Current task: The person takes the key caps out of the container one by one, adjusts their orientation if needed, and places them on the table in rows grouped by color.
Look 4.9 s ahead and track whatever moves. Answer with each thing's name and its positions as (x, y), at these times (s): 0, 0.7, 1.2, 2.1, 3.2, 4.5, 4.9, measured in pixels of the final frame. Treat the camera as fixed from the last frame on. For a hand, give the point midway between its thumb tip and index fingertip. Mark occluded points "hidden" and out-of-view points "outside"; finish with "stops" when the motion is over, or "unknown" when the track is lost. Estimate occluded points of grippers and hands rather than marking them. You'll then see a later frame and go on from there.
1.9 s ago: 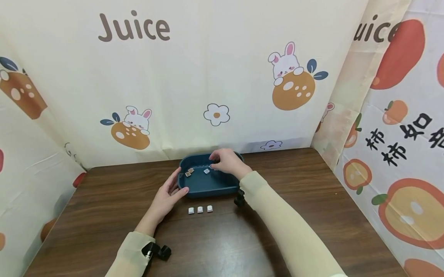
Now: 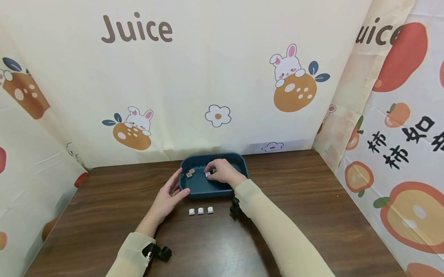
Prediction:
white keycap: (207, 175) (207, 170) (207, 169) (216, 181) (220, 198) (219, 207) (220, 207)
right hand: (205, 176) (205, 172) (204, 170) (215, 183) (218, 201) (217, 210) (218, 211)

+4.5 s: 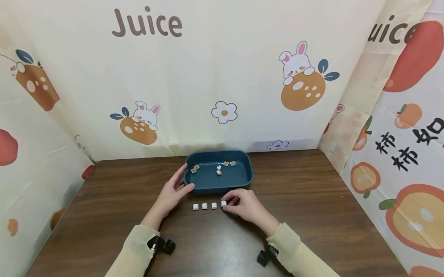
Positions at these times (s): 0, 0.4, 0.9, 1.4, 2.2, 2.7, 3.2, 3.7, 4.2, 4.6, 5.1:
right hand: (222, 207) (222, 207) (222, 208) (222, 208) (223, 206) (225, 190) (220, 163) (219, 159) (219, 164) (218, 167) (217, 168)

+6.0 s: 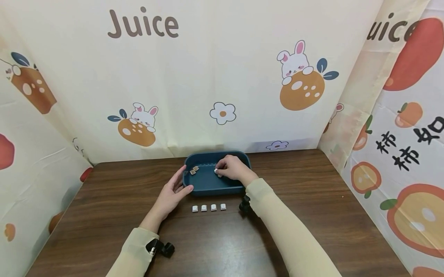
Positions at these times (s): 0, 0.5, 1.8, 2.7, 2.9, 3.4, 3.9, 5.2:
white keycap: (216, 171) (215, 167) (217, 160) (230, 171) (232, 175) (238, 184) (237, 197) (233, 205)
right hand: (215, 172) (215, 168) (215, 162) (228, 173) (229, 178) (236, 186) (235, 201) (232, 208)

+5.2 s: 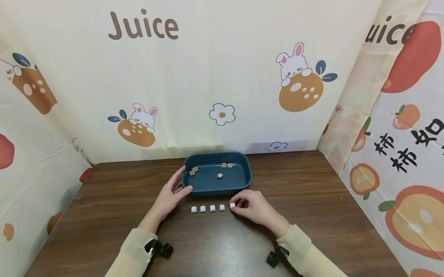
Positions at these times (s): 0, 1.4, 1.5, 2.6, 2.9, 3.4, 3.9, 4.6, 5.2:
right hand: (231, 208) (232, 209) (232, 209) (203, 167) (196, 166) (192, 170) (194, 175) (196, 178) (195, 172)

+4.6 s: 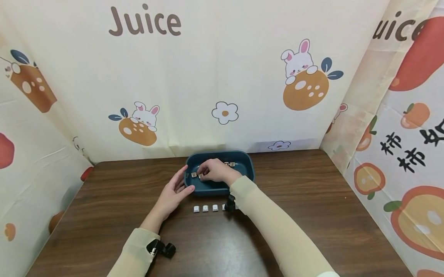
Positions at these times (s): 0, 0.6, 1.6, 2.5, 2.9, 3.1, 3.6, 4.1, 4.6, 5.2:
peach keycap: (201, 176) (200, 170) (211, 172) (211, 181) (208, 201) (205, 209) (196, 219) stops
right hand: (198, 178) (197, 172) (208, 174) (208, 184) (205, 205) (202, 212) (193, 222) stops

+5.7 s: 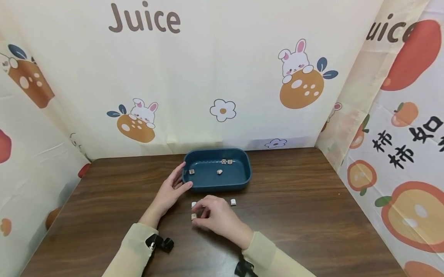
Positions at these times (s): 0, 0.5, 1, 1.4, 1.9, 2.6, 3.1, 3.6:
peach keycap: (191, 172) (191, 172) (191, 172) (191, 172) (192, 171) (193, 174) (194, 170) (200, 160)
right hand: (192, 218) (196, 189) (195, 165) (193, 164) (190, 171) (190, 175) (190, 171) (196, 162)

